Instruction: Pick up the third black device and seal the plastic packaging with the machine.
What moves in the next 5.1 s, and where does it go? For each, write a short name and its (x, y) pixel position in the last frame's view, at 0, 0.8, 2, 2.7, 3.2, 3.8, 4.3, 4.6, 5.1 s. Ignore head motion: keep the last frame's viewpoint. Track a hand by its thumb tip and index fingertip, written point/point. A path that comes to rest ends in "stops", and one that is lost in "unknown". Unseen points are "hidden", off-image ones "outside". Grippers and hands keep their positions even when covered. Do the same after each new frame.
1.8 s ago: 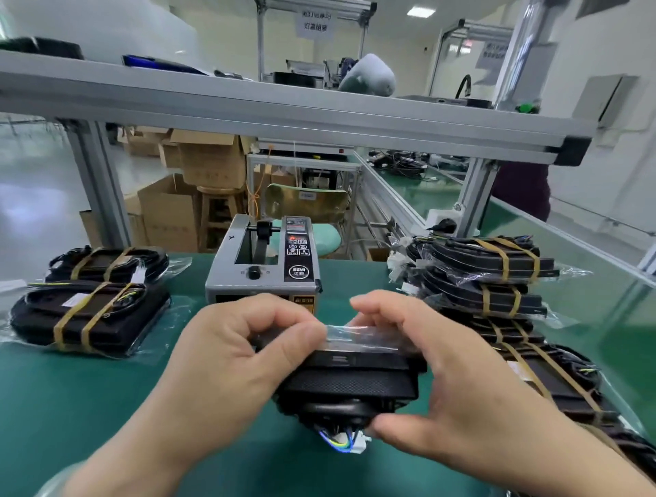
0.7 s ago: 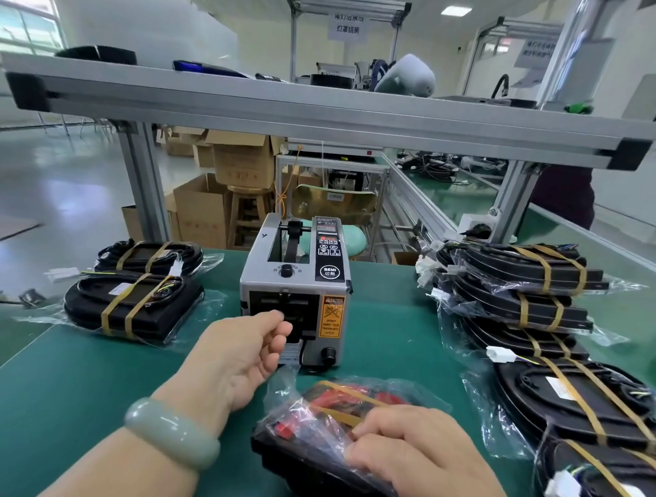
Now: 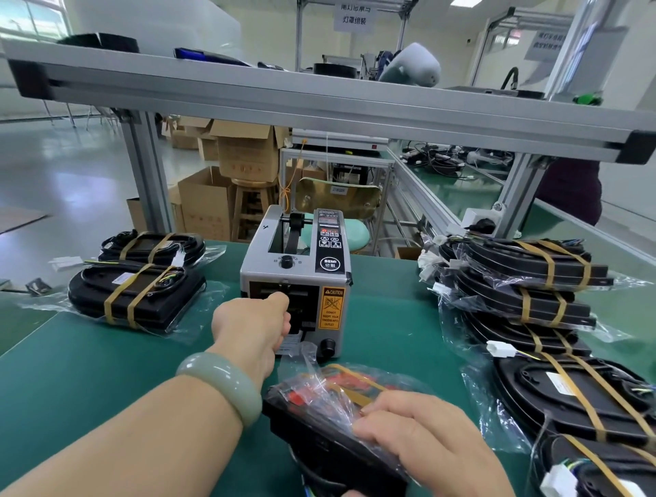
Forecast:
black device with red lens in plastic wrap: (343, 430) (347, 432) (367, 392) (364, 391) (363, 392) (380, 395) (378, 407) (374, 415) (373, 415)

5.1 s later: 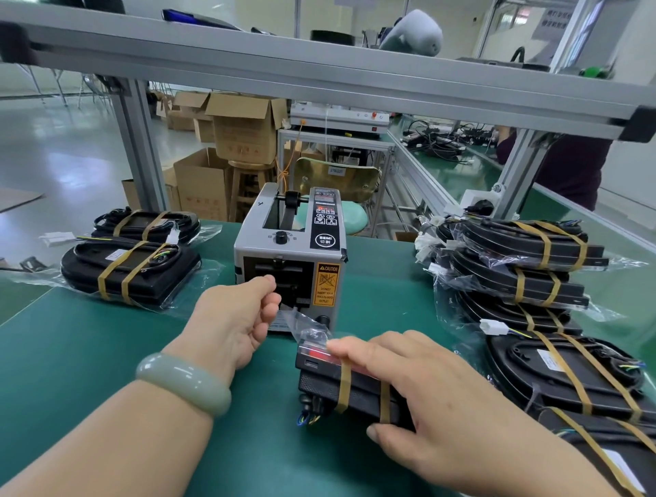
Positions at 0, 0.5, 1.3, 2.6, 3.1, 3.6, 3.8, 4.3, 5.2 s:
black device with red lens in plastic wrap: (364, 384) (364, 389) (359, 383) (357, 388) (355, 390) (365, 385) (370, 382) (381, 381) (380, 373)
left hand: (273, 278)/(276, 289) (273, 271)/(273, 280) (290, 339)/(296, 340) (304, 340)/(308, 356) (315, 352)/(289, 326) (310, 320)/(327, 326) (307, 319)/(324, 328) (257, 317)/(283, 323) (269, 273)/(270, 281)
right hand: (359, 430)/(321, 336) (355, 439)/(320, 342) (351, 426)/(323, 331) (347, 428)/(325, 329) (347, 429)/(322, 330) (393, 441)/(401, 436) (395, 450)/(403, 359) (416, 460)/(405, 346) (379, 445)/(385, 336)

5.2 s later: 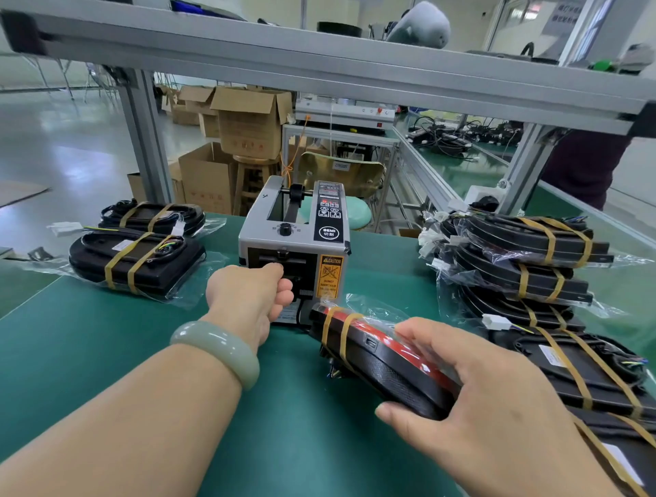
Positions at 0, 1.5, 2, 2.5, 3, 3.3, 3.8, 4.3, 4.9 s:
black device with red lens in plastic wrap: (381, 361) (374, 389) (373, 389) (374, 388) (374, 383) (391, 365) (371, 341) stops
left hand: (272, 264)/(273, 272) (360, 371)/(377, 380) (363, 369)/(374, 377) (345, 349)/(335, 351) (367, 355)/(333, 328) (429, 400)/(395, 278) (354, 358)/(358, 301) (340, 361)/(354, 304) (278, 276)/(280, 283)
right hand: (379, 430)/(387, 325) (364, 464)/(381, 363) (361, 462)/(374, 369) (361, 462)/(374, 372) (362, 458)/(380, 354) (390, 433)/(379, 327) (417, 316)/(395, 336) (381, 395)/(385, 307) (343, 384)/(370, 315)

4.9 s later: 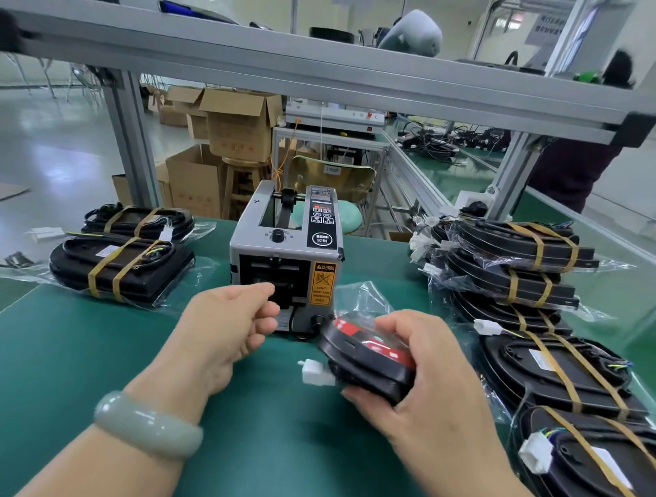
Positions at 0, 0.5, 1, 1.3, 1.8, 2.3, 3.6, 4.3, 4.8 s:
black device with red lens in plastic wrap: (371, 354) (383, 346) (381, 348) (379, 349) (393, 346) (397, 352) (385, 382) (383, 384) (380, 386)
left hand: (271, 284)/(273, 290) (267, 269)/(275, 278) (269, 271)/(270, 280) (269, 276)/(269, 280) (275, 315)/(279, 327) (281, 330)/(296, 354) (358, 381)/(362, 403) (354, 386)/(358, 398) (368, 396)/(360, 387)
right hand: (339, 396)/(367, 325) (351, 377)/(378, 330) (353, 384)/(377, 330) (348, 381)/(375, 330) (354, 386)/(389, 309) (365, 394)/(391, 322) (352, 408)/(382, 338) stops

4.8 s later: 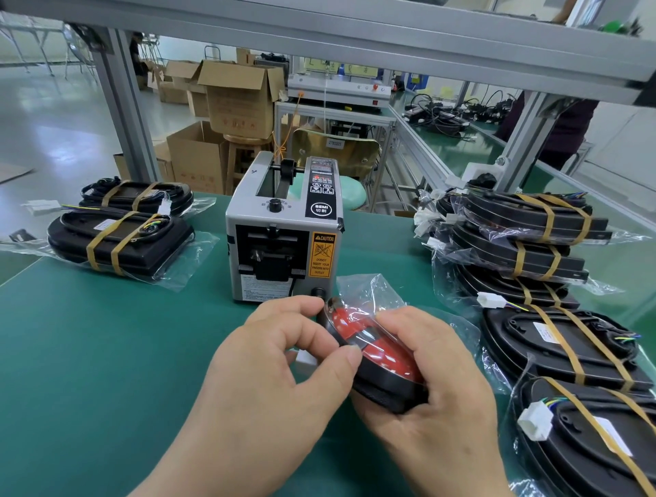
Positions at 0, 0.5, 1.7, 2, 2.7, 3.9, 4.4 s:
black device with red lens in plastic wrap: (375, 354) (371, 358) (359, 352) (359, 339) (355, 344) (350, 350) (345, 347)
left hand: (362, 363)/(354, 354) (364, 369)/(331, 337) (333, 373)/(344, 318) (309, 349)/(308, 311) (330, 278)/(324, 296) (265, 253)/(274, 257) (267, 277)/(277, 304)
right hand: (344, 375)/(376, 310) (337, 374)/(370, 312) (351, 400)/(355, 266) (369, 382)/(356, 306) (356, 389)/(324, 300) (348, 391)/(329, 300) (345, 412)/(327, 318)

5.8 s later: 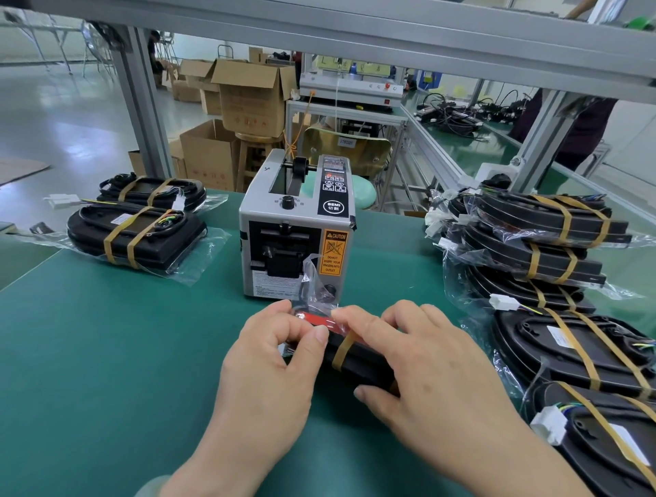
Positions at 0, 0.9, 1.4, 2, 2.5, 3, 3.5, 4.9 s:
black device with red lens in plastic wrap: (354, 351) (351, 351) (352, 349) (354, 347) (368, 345) (370, 346) (408, 355) (401, 362)
left hand: (321, 325)/(329, 330) (323, 323)/(323, 330) (284, 300)/(297, 322) (303, 304)/(306, 288) (332, 309)/(326, 282) (322, 307)/(325, 281) (273, 253)/(280, 257) (274, 243)/(275, 248)
right hand: (351, 402)/(337, 307) (357, 412)/(339, 316) (344, 389)/(335, 296) (345, 386)/(332, 297) (446, 354)/(463, 335) (374, 424)/(399, 328) (393, 398)/(413, 347) (381, 408)/(402, 356)

